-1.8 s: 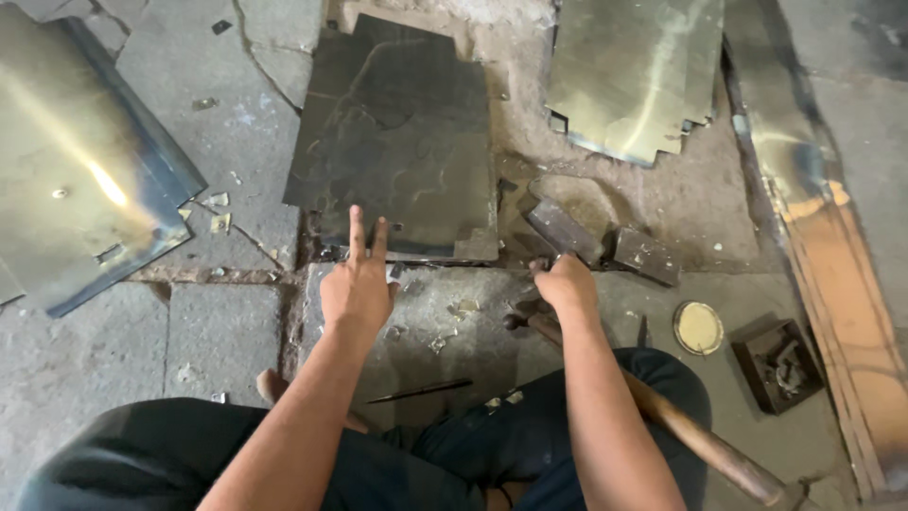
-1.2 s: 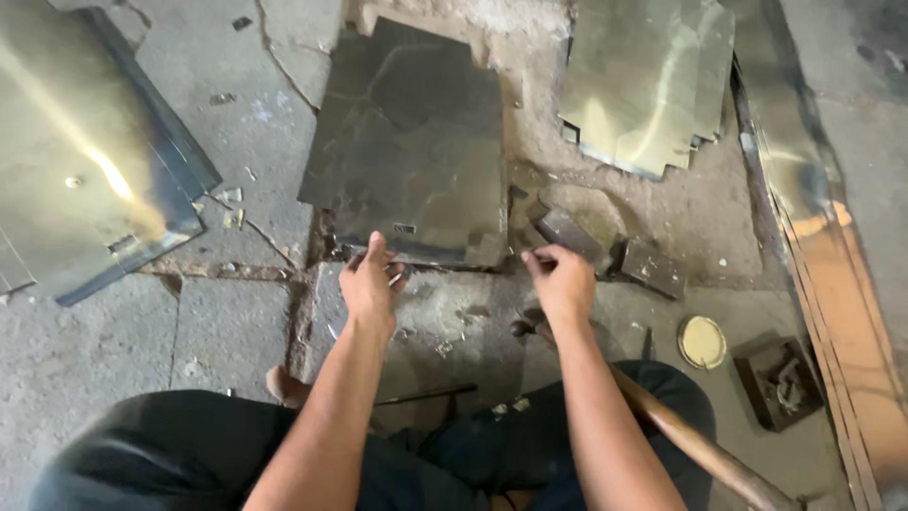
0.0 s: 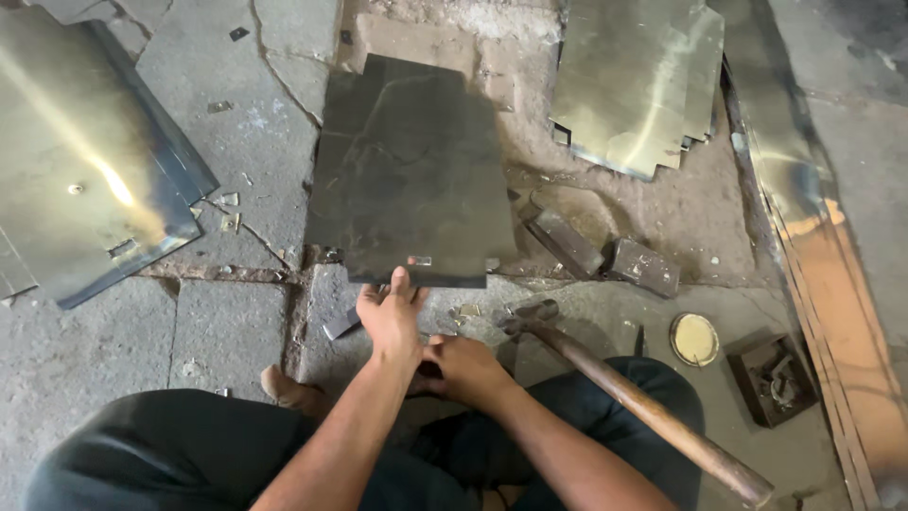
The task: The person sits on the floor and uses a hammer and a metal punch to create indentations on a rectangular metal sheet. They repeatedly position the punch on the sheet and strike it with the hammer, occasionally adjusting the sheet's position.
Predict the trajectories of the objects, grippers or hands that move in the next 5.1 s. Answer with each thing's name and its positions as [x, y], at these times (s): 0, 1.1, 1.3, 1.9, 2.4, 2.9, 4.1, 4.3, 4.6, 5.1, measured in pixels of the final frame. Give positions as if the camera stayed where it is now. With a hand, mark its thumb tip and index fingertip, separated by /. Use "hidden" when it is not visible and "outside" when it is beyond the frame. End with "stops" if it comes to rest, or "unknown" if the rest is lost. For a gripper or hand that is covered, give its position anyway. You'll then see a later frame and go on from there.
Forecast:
wooden-handled ball-peen hammer: [631, 397] [631, 397] [631, 397] [631, 397] [631, 397] [631, 397] [530, 240] [556, 215] [520, 227] [552, 252]
long thin metal punch: hidden [420, 321] [405, 196] [428, 179] [434, 188] [429, 183] [427, 195] [429, 192] [424, 196] [401, 186]
left hand: [401, 270]/[396, 271] [413, 303]/[440, 314] [430, 230]/[442, 238] [436, 199]/[426, 191] [437, 199]/[425, 194] [434, 196]/[426, 184] [432, 204]/[430, 196] [432, 204]/[428, 193] [427, 206]/[424, 197] [425, 209]/[423, 204]
right hand: [423, 385]/[422, 360] [490, 362]/[484, 351] [518, 330]/[526, 293] [502, 315]/[513, 296] [498, 314]/[511, 294] [502, 320]/[517, 294] [528, 249]/[522, 289] [557, 261]/[532, 288] [524, 244]/[516, 288] [547, 270]/[551, 308]

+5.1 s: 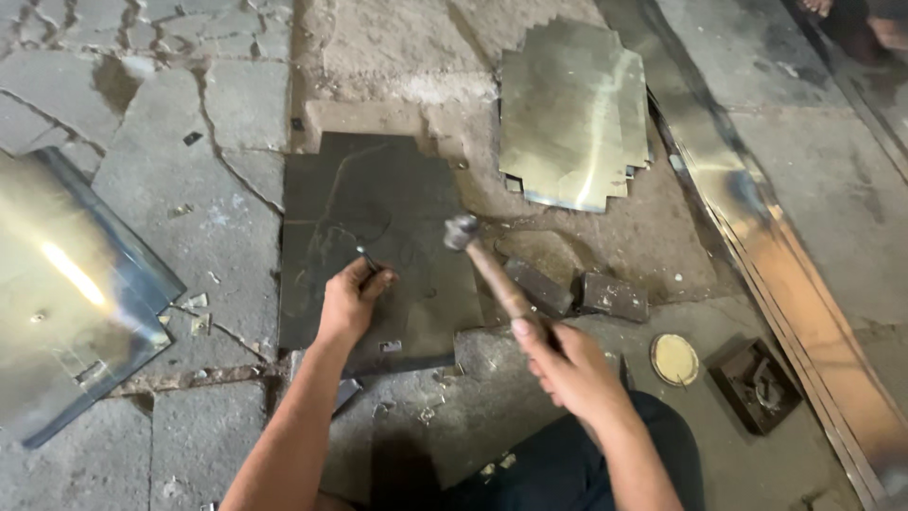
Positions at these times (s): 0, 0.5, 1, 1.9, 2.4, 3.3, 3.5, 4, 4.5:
dark notched metal sheet with slot: [377, 250] [377, 250] [397, 160] [358, 251] [346, 253] [307, 251] [170, 220] outside outside
wooden-handled ball-peen hammer: [518, 309] [565, 317] [574, 353] [563, 320] [456, 268] [510, 326] [511, 333] [564, 373] [562, 378]
long thin metal punch: [369, 261] [371, 288] [350, 316] [319, 359] [321, 363] [255, 346] [1, 350] [151, 386] [189, 326]
left hand: [394, 282]/[391, 277] [397, 312]/[371, 309] [323, 159]/[287, 159] [350, 343]/[342, 369] [341, 344]/[351, 355] [274, 300]/[287, 315] [92, 274]/[125, 289] [160, 311]/[173, 315] [195, 286]/[205, 283]
right hand: [516, 329]/[529, 361] [564, 347]/[585, 345] [456, 350]/[465, 324] [528, 340]/[544, 290] [473, 281]/[475, 301] [506, 339]/[524, 317] [498, 342]/[513, 310] [475, 337]/[493, 302] [538, 196]/[520, 210]

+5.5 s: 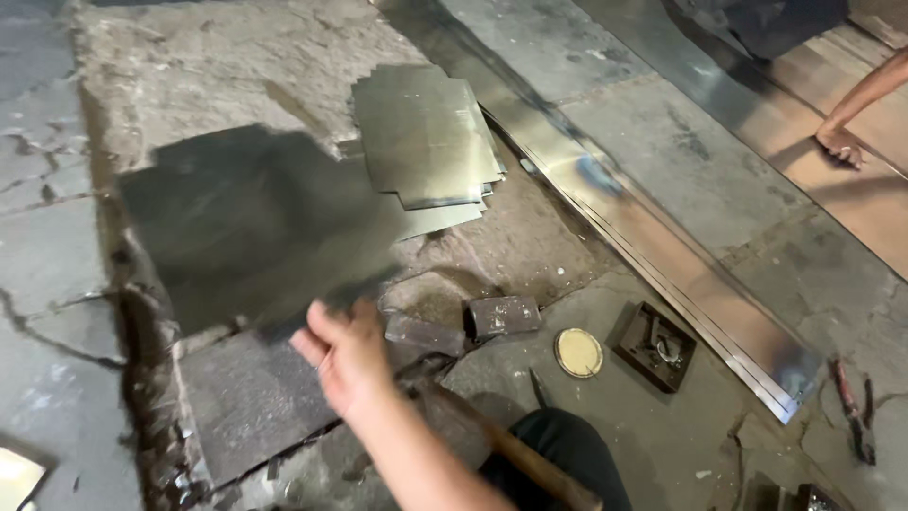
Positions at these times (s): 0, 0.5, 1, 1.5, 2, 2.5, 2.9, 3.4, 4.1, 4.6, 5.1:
notched metal sheet with scribed lines: [263, 227] [127, 395] [127, 395] [127, 395] [184, 353] [130, 390] [92, 411] [103, 421] stops
wooden-handled ball-peen hammer: [504, 443] [504, 443] [504, 443] [504, 443] [504, 443] [504, 443] [504, 443] [504, 443] [504, 443] [474, 411] [338, 432]
short thick steel chisel: hidden hidden hidden outside [249, 463] [188, 385] [237, 393] [251, 394] [245, 396] [252, 396] [254, 395]
left hand: [256, 487]/[251, 490] outside outside outside outside [199, 396]/[204, 374] [271, 393]/[261, 384] [280, 397]/[274, 387] stops
right hand: [323, 315]/[349, 295] [290, 447]/[287, 459] [361, 488]/[369, 460] [339, 489]/[342, 463] [323, 461]/[288, 439] [313, 494]/[290, 443] [314, 493]/[297, 438] [312, 493]/[294, 436] [391, 440]/[391, 380] [477, 438]/[476, 415] [365, 464]/[369, 490]

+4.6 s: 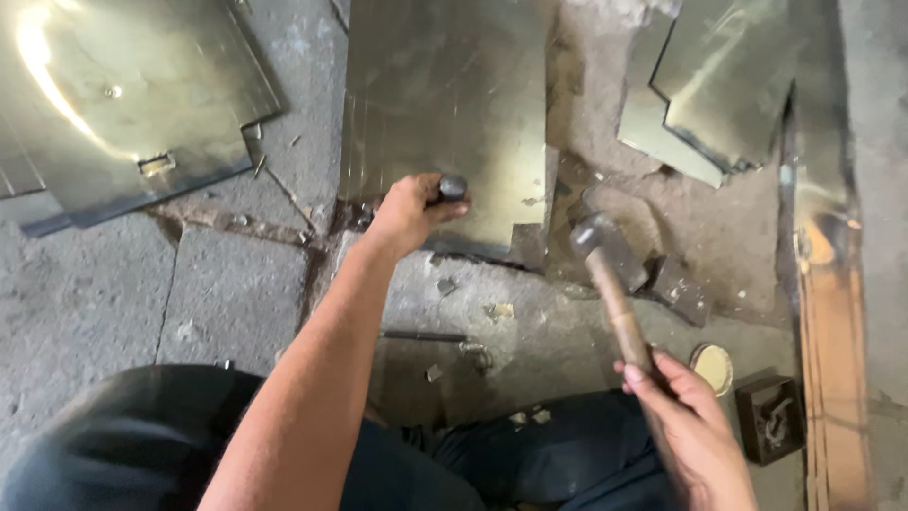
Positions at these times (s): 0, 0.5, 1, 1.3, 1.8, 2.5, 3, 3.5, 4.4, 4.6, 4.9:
wooden-handled ball-peen hammer: [634, 348] [587, 286] [601, 276] [588, 271] [540, 350] [542, 345] [542, 345] [757, 286] [544, 347] [544, 345] [542, 338]
short thick steel chisel: [448, 190] [450, 191] [446, 188] [459, 197] [447, 176] [456, 189] [459, 192] [468, 194] [476, 167] [483, 188] [479, 189]
left hand: [462, 212]/[457, 197] [462, 212]/[456, 194] [456, 213]/[456, 193] [466, 216]/[457, 194] [468, 197]/[463, 181] [469, 213]/[459, 193] [471, 215]/[460, 194] [476, 213]/[464, 192] [488, 193]/[481, 166] [491, 215]/[478, 184] [490, 214]/[479, 182]
right hand: [630, 371]/[621, 350] [612, 331]/[563, 348] [634, 312]/[581, 349] [604, 316]/[567, 338] [540, 332]/[526, 369] [543, 328]/[528, 366] [542, 326]/[527, 364] [754, 340]/[654, 350] [548, 328]/[531, 369] stops

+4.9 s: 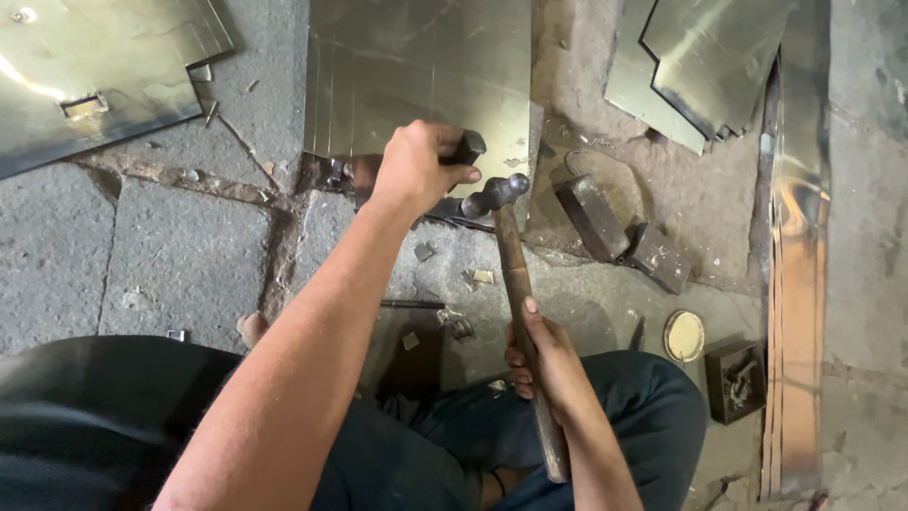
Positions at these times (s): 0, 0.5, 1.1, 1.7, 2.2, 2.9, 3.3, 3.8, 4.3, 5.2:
wooden-handled ball-peen hammer: [525, 315] [525, 312] [529, 315] [515, 308] [513, 321] [516, 318] [516, 316] [517, 317] [800, 248] [505, 317]
short thick steel chisel: [465, 149] [465, 150] [464, 158] [442, 165] [476, 144] [450, 137] [445, 142] [446, 140] [423, 146] [453, 144]
left hand: [476, 178]/[466, 141] [475, 180]/[465, 140] [469, 190]/[465, 153] [446, 189]/[448, 154] [483, 172]/[475, 140] [457, 161]/[447, 126] [450, 168]/[445, 134] [449, 167]/[441, 132] [428, 180]/[428, 152] [456, 178]/[451, 140]
right hand: [531, 299]/[512, 339] [533, 298]/[513, 338] [542, 298]/[516, 340] [526, 302]/[501, 339] [518, 304]/[499, 343] [523, 305]/[501, 342] [522, 303]/[501, 340] [523, 302]/[501, 340] [811, 320]/[668, 318] [512, 299]/[490, 337]

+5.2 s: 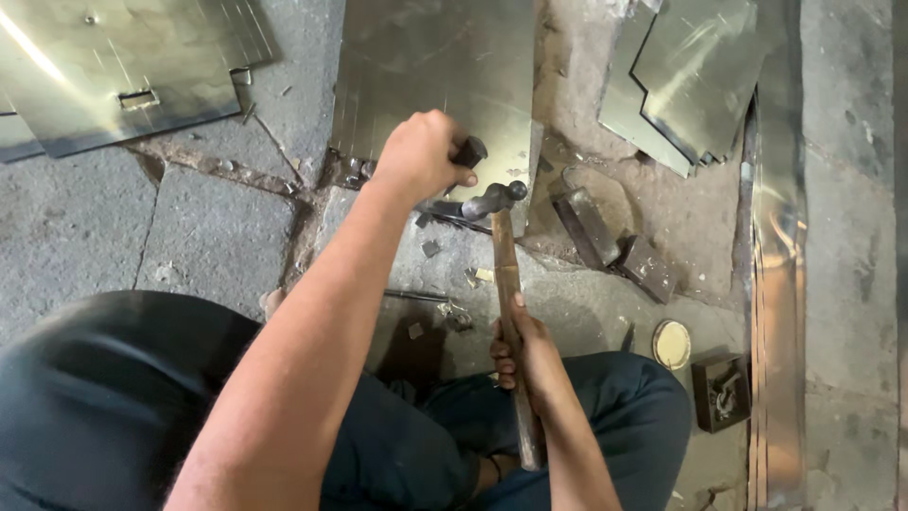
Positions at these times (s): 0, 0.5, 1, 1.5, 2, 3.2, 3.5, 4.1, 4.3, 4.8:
wooden-handled ball-peen hammer: [512, 312] [513, 311] [580, 259] [521, 309] [515, 307] [540, 296] [732, 267] [613, 272] [502, 297] [502, 312]
short thick steel chisel: [467, 155] [456, 160] [445, 157] [414, 141] [422, 154] [430, 166] [435, 171] [448, 170] [430, 176] [440, 157]
left hand: [469, 185]/[465, 151] [461, 187]/[458, 154] [448, 186]/[445, 153] [428, 152]/[423, 140] [437, 173]/[440, 150] [442, 186]/[433, 165] [445, 197]/[432, 177] [454, 192]/[444, 169] [440, 193]/[434, 172] [454, 183]/[451, 160]
right hand: [519, 295]/[498, 332] [521, 295]/[499, 331] [600, 287]/[551, 322] [526, 288]/[505, 330] [518, 282]/[502, 326] [564, 284]/[526, 326] [665, 333]/[597, 335] [610, 310]/[560, 318] [513, 290]/[486, 333] [506, 293]/[487, 337]

